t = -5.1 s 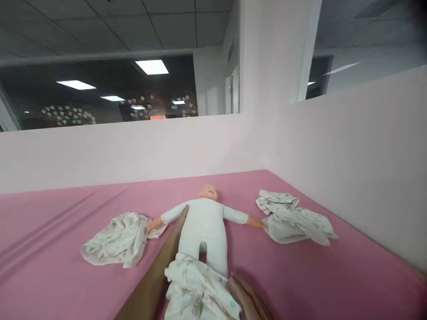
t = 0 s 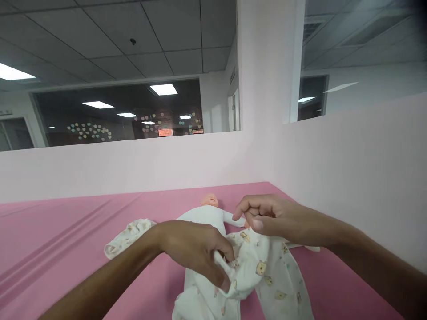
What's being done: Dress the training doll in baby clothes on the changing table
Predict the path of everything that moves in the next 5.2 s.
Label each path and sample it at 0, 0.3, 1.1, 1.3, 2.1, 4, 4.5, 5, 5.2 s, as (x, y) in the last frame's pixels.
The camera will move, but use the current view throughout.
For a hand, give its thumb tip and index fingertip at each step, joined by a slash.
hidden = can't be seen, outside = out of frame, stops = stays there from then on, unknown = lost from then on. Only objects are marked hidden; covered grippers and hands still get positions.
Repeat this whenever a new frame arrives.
white baby pants with yellow print: (250, 276) (256, 277) outside (209, 305) (231, 250) (157, 263) (80, 294) (65, 306) (65, 306)
white baby shirt with green print: (304, 245) (304, 245) (304, 245) (304, 245) (304, 245) (304, 245) (292, 236) (275, 208) (263, 190)
left hand: (231, 295)/(228, 281) (230, 254)/(215, 237) (206, 196)/(192, 200) (220, 203)/(211, 205) (222, 161)/(214, 155) (151, 225)/(148, 216) (92, 281)/(66, 287) (126, 221)/(122, 219) (206, 214)/(196, 196)
right hand: (243, 222)/(235, 225) (249, 222)/(252, 224) (247, 203)/(236, 196) (224, 217)/(210, 189) (230, 164)/(236, 163) (256, 234)/(252, 233) (294, 237)/(294, 223) unknown

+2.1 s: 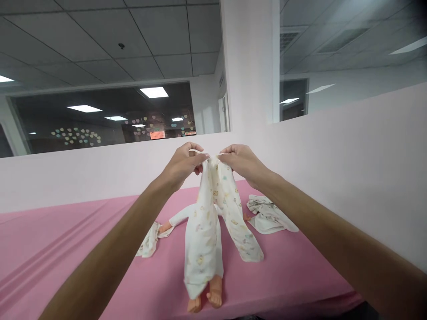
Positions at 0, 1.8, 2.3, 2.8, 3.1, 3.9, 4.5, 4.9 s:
white baby pants with yellow print: (215, 213) (163, 230) (91, 281) (84, 282) stops
white baby shirt with green print: (274, 221) (274, 221) (276, 221) (258, 196) (247, 180) (214, 214) (203, 241) (225, 225)
left hand: (210, 157)/(203, 153) (154, 212)/(149, 207) (98, 273)/(74, 280) (128, 216)/(124, 215) (200, 203)/(191, 191) (189, 181)/(192, 184) (211, 198)/(214, 205) (189, 202)/(195, 200)
right hand: (217, 159)/(222, 158) (244, 219)/(241, 220) (277, 222)/(277, 210) unknown

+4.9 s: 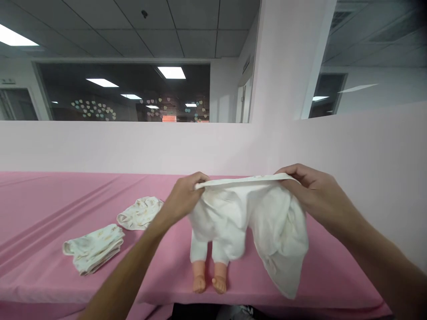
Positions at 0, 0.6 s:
white baby shirt with green print: (250, 218) (195, 281)
left hand: (207, 186)/(213, 186) (127, 255)/(133, 245)
right hand: (275, 179)/(271, 180) (276, 247)/(269, 252)

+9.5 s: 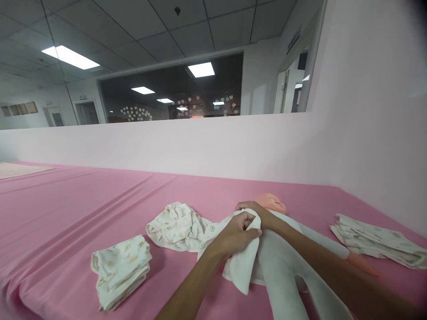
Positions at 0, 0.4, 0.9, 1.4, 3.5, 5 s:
baby training doll with white body: (280, 247) (283, 246) (294, 239) (289, 241) (286, 238) (293, 245)
white baby shirt with green print: (239, 244) (239, 242) (250, 249) (245, 219) (322, 255) (276, 241)
left hand: (259, 232)/(256, 230) (256, 252)/(250, 245) (263, 216)/(262, 222) (321, 241)/(321, 226) (349, 245)/(334, 233) (253, 239)/(249, 247)
right hand: (246, 216)/(240, 213) (256, 210)/(252, 215) (345, 252)/(347, 267) (343, 249)/(330, 242) (354, 231)/(355, 234) (320, 251)/(307, 240)

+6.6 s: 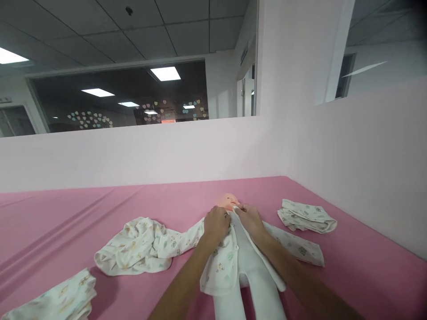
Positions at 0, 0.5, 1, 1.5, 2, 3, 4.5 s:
left hand: (225, 215)/(227, 222) (223, 213)/(227, 217) (226, 215)/(228, 224) (227, 218)/(231, 224) (225, 216)/(224, 224) (234, 238)/(235, 238) (228, 235)/(235, 239)
right hand: (236, 208)/(235, 214) (232, 209)/(229, 214) (232, 213)/(229, 215) (231, 217)/(225, 221) (233, 228)/(221, 225) (245, 230)/(244, 236) (238, 231)/(232, 232)

